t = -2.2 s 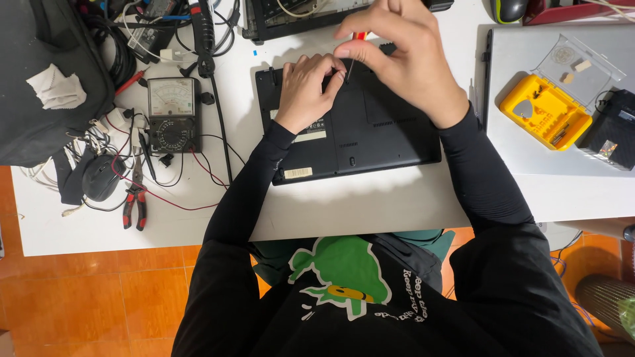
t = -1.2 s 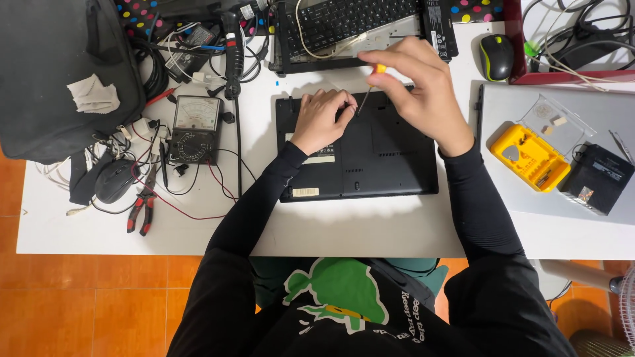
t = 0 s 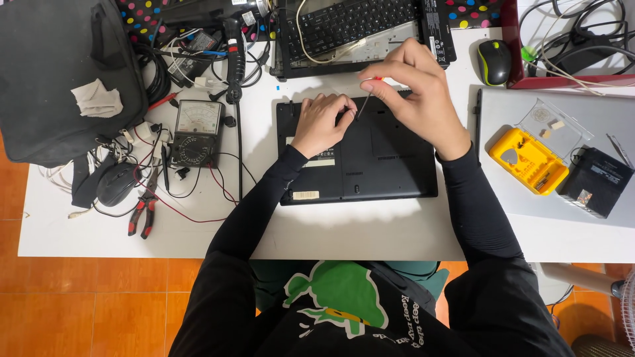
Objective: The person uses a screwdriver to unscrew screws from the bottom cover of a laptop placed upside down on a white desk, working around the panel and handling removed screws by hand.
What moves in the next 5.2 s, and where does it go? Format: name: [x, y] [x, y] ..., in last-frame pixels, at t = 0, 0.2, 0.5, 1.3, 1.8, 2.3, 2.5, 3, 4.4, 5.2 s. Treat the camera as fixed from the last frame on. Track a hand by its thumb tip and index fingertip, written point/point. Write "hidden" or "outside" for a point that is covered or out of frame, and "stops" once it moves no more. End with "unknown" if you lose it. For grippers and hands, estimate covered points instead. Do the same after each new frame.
left hand: [351, 113]/[351, 113] [351, 114]/[350, 114] [352, 113]/[351, 113] [351, 114]/[350, 114] [350, 117]/[350, 114] [353, 145]/[350, 127] [351, 147]/[351, 126] [348, 150]/[352, 129] [352, 158]/[360, 130] [352, 159]/[360, 130]
right hand: [368, 89]/[364, 72] [375, 86]/[365, 70] [371, 86]/[364, 75] [376, 86]/[364, 71] [371, 89]/[367, 73] [363, 87]/[368, 70] [372, 89]/[369, 69] [380, 91]/[371, 74] [369, 94]/[366, 77] [362, 105]/[358, 89]

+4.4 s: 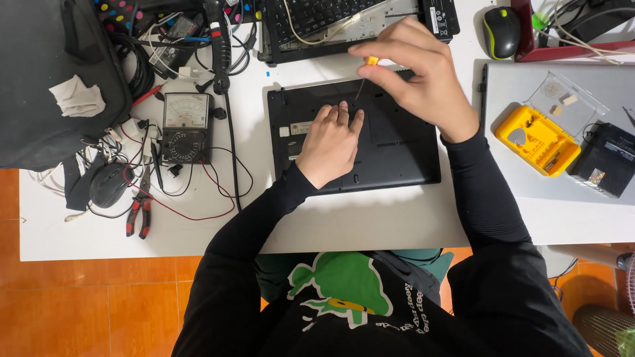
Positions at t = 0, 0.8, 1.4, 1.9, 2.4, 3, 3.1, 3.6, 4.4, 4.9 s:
right hand: [363, 73]/[359, 55] [356, 86]/[352, 68] [368, 71]/[360, 56] [371, 71]/[364, 55] [362, 66]/[362, 48] [373, 69]/[361, 52] [376, 67]/[361, 53] [369, 65]/[360, 53] [351, 79]/[354, 62] [360, 64]/[363, 51]

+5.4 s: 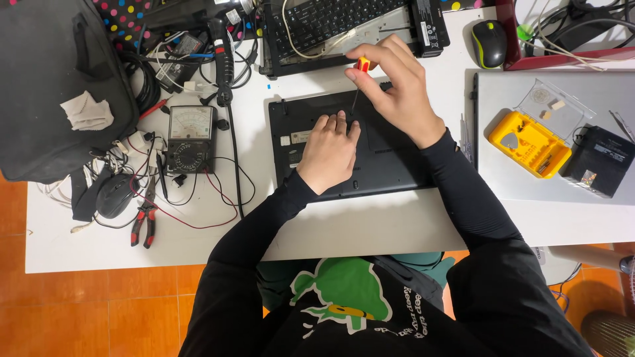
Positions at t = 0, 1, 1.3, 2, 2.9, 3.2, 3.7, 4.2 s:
right hand: [350, 75]/[354, 53] [352, 86]/[353, 68] [352, 72]/[354, 52] [346, 79]/[347, 56] [358, 70]/[361, 52] [350, 70]/[349, 53] stops

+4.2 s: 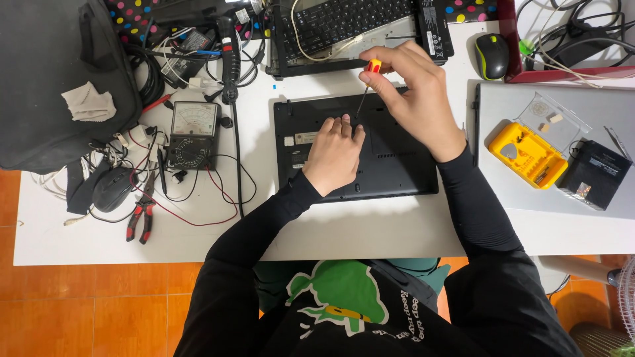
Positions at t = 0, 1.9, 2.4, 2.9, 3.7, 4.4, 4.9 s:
red and yellow screwdriver: [372, 73] hidden hidden hidden [580, 148] [579, 144] [570, 144]
left hand: [351, 154]/[356, 126] [345, 115]/[338, 117] [351, 115]/[342, 114] [353, 113]/[344, 113] [347, 97]/[342, 97] [343, 96]/[341, 99] [343, 88]/[345, 92]

